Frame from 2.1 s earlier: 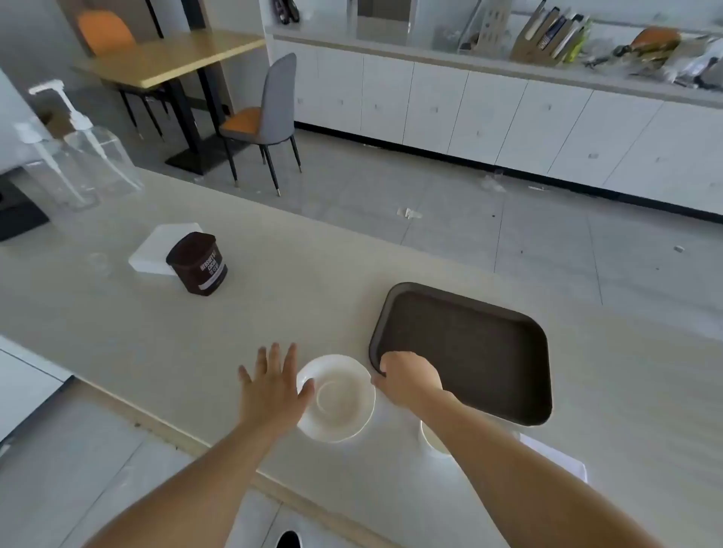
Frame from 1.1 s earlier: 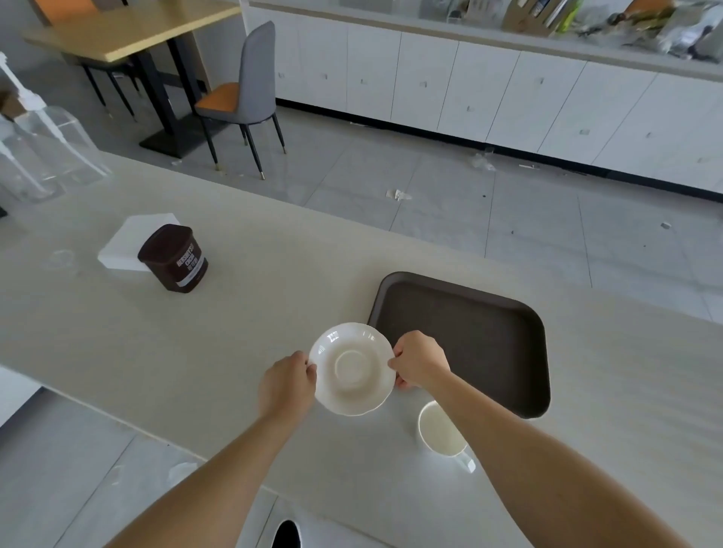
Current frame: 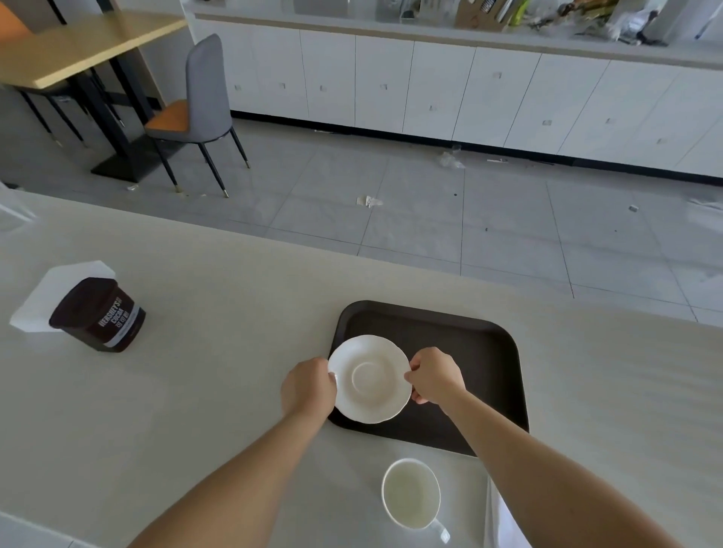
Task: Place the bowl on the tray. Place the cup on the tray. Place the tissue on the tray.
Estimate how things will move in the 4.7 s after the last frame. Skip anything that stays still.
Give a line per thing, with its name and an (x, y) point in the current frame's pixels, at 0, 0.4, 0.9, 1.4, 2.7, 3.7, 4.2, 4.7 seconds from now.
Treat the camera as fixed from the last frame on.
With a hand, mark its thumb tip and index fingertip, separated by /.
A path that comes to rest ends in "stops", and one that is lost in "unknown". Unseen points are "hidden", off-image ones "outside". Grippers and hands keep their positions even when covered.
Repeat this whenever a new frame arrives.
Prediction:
white cup with handle: (411, 495) (411, 495) (411, 495) (411, 495) (444, 394) (438, 395) stops
stack of white tissues: (505, 523) (505, 523) (505, 523) (505, 523) (505, 523) (505, 523) (505, 523) (532, 539)
left hand: (323, 372)/(320, 384) (326, 373)/(324, 379) (316, 411)/(295, 378) (318, 412)/(295, 380) (319, 416)/(296, 385) stops
right hand: (419, 378)/(411, 383) (413, 370)/(416, 367) (416, 401)/(416, 397) (442, 530)/(443, 469) (465, 420)/(465, 426) (483, 440)/(488, 424) (540, 502)/(542, 486) (517, 518)/(570, 522)

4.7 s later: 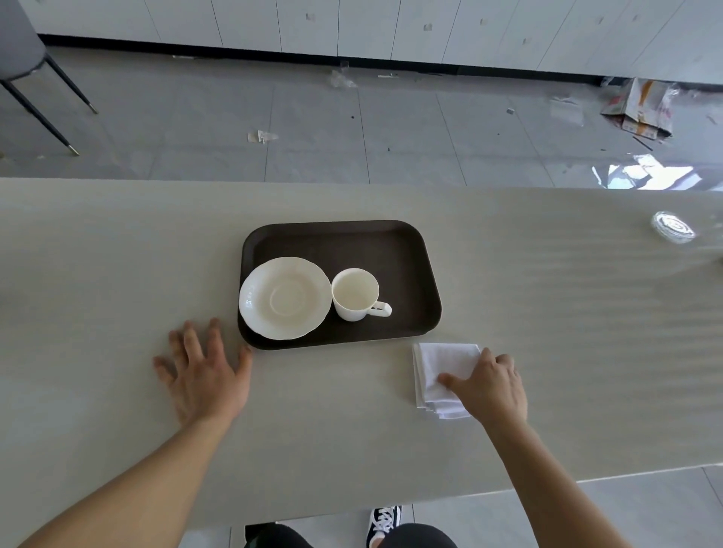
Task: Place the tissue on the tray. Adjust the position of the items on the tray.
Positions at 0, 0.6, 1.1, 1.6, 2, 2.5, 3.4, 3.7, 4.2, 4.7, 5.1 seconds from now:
shallow white bowl: (285, 298) (285, 298) (285, 298) (285, 298) (285, 298) (285, 298) (287, 298) (288, 279) (288, 257) (285, 253) (282, 253)
stack of white tissues: (448, 379) (454, 350) (424, 285) (412, 281) (411, 282) (403, 281) stops
right hand: (440, 374)/(479, 363) (461, 339)/(471, 338) (440, 276)/(446, 276) (429, 282)/(433, 271) (428, 279)/(441, 251) (372, 237)/(371, 232) (316, 269)/(314, 270) (324, 258)/(321, 257) (325, 245)/(324, 245) (323, 247)/(324, 247) (320, 251)/(322, 249)

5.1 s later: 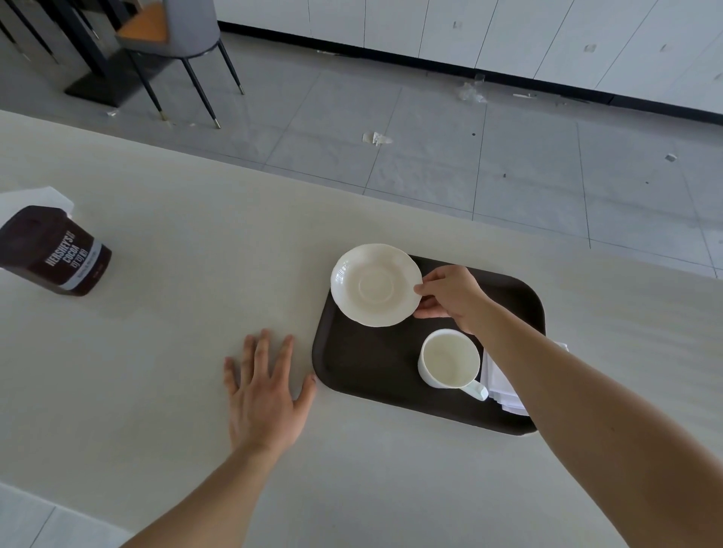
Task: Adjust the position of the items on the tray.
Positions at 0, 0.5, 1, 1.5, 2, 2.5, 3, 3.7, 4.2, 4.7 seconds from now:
white cup with handle: (450, 359) (450, 359) (450, 359) (450, 359) (448, 360) (451, 324) (453, 301) (452, 295) stops
right hand: (416, 292)/(419, 289) (413, 294)/(416, 291) (435, 286)/(435, 290) (503, 371)/(497, 387) (469, 387)/(478, 394) (461, 348)/(466, 368) (460, 321)/(463, 341) (451, 313)/(453, 337) stops

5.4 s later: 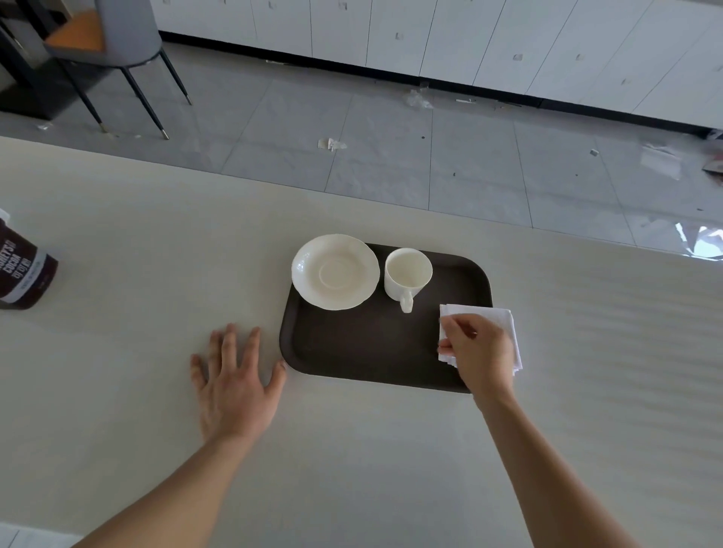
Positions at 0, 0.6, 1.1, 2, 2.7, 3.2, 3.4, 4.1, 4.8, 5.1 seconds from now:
stack of white tissues: (481, 338) (481, 338) (481, 338) (463, 315) (455, 301) (453, 301) (451, 296) (449, 293) stops
right hand: (448, 320)/(445, 328) (404, 305)/(404, 311) (439, 315)/(438, 319) (492, 321)/(487, 333) (474, 308)/(487, 303) (455, 330)/(456, 318) (453, 325)/(455, 313) (448, 324)/(451, 309) (451, 321)/(450, 302) (450, 318)/(449, 299)

